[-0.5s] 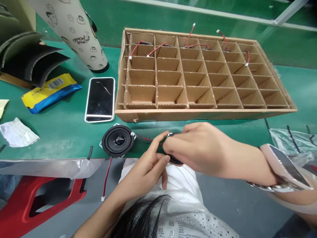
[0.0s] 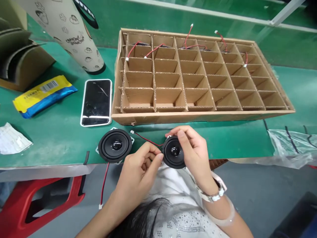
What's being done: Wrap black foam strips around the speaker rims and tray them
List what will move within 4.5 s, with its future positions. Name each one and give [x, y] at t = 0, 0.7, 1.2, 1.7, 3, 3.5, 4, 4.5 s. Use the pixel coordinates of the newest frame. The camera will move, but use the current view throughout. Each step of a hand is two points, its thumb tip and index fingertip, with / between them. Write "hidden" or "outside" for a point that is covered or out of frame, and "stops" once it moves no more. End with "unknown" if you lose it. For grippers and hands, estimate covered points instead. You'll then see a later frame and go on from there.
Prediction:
round black speaker with red wire: [175, 151] [174, 150] [175, 151] [175, 151] outside [304, 14] stops
round black speaker with red wire: [116, 145] [116, 145] [116, 145] [116, 145] hidden hidden [266, 7] outside
left hand: [162, 154]/[160, 160] [159, 153]/[160, 159] [160, 153]/[161, 158] [163, 147]/[159, 158] unknown
right hand: [179, 131]/[171, 135] [171, 134]/[169, 138] [171, 134]/[169, 139] [171, 134]/[170, 138] outside [256, 54]/[258, 52] [252, 85]/[259, 75] [264, 71]/[262, 73]

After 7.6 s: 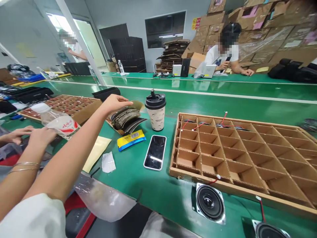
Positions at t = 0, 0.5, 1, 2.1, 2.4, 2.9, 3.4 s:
black foam sheet with yellow backing: [133, 105] [169, 123] [302, 186] outside outside outside outside

